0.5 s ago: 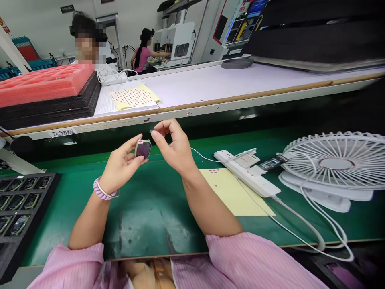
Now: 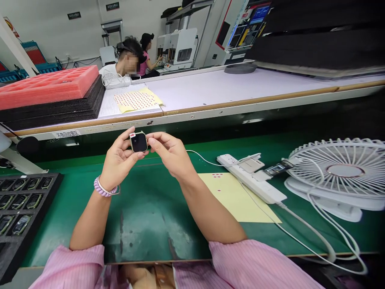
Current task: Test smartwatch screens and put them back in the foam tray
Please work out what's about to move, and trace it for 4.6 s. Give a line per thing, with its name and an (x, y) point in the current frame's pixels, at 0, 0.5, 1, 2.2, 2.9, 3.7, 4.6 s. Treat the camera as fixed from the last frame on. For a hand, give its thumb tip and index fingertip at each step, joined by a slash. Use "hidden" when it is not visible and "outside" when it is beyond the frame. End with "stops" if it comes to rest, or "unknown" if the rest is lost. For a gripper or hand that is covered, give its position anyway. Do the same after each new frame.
right hand: (146, 138)/(144, 140) (146, 138)/(144, 134) (143, 145)/(136, 134) (133, 157)/(129, 146) (135, 156)/(131, 141) (142, 151)/(136, 139) (146, 153)/(137, 140)

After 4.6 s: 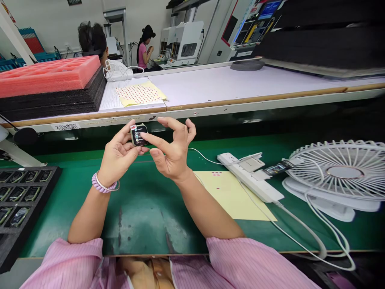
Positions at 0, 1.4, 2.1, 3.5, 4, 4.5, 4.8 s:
right hand: (148, 148)/(139, 135) (145, 150)/(139, 141) (147, 147)/(143, 136) (143, 152)/(139, 136) (145, 147)/(145, 134) (138, 149)/(139, 137) (138, 158)/(141, 143)

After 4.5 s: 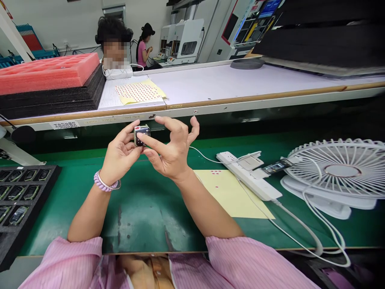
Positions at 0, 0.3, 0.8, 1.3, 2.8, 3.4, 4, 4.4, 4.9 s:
right hand: (137, 148)/(138, 136) (138, 157)/(140, 141) (139, 150)/(141, 136) (141, 151)/(142, 136) (158, 146)/(147, 134) (152, 144)/(144, 131) (147, 145)/(143, 134) (147, 142)/(145, 131) (147, 143)/(147, 132)

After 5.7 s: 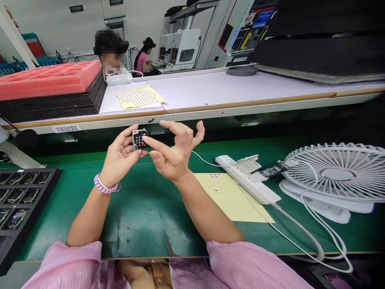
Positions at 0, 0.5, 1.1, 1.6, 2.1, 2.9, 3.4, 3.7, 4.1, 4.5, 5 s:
left hand: (148, 150)/(138, 125) (147, 152)/(139, 126) (150, 151)/(142, 127) (151, 153)/(147, 129) (151, 152)/(146, 129) (151, 153)/(146, 128) (151, 155)/(146, 128) (151, 155)/(146, 128) (149, 154)/(142, 128) (151, 152)/(143, 131) (146, 148)/(137, 127)
right hand: (144, 150)/(143, 138) (142, 152)/(144, 139) (145, 141)/(144, 132) (145, 141)/(147, 136) (145, 140)/(147, 136) (150, 139)/(147, 135) (151, 139)/(147, 135) (148, 138)/(146, 136) (149, 140)/(145, 132) (146, 140)/(143, 132) (147, 147)/(139, 137)

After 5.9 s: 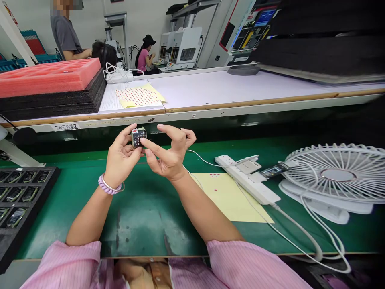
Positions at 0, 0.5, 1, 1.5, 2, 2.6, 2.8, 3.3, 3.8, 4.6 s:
left hand: (145, 147)/(138, 124) (145, 147)/(138, 125) (146, 148)/(138, 125) (147, 152)/(142, 127) stops
right hand: (144, 149)/(141, 140) (142, 150)/(138, 141) (150, 147)/(143, 136) (147, 135)/(145, 135) (147, 137)/(148, 138) stops

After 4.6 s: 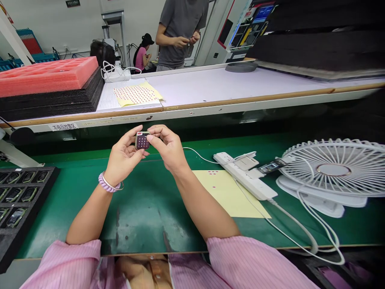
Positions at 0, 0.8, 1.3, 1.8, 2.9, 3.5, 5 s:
square smartwatch body: (143, 140) (135, 137) (113, 136) hidden hidden hidden hidden
white printed form: (111, 96) (111, 96) (111, 96) (111, 96) (111, 96) (133, 103) (136, 199)
yellow sheet full of red stickers: (138, 94) (138, 94) (138, 94) (138, 94) (138, 94) (155, 95) (191, 85)
left hand: (147, 153)/(142, 127) (144, 147)/(134, 124) (123, 137)/(115, 122) unknown
right hand: (146, 136)/(147, 136) (152, 129)/(148, 128) (148, 133)/(144, 133) (152, 132)/(145, 133) (248, 132)/(245, 122) (167, 107)/(162, 97) (187, 179)/(182, 171)

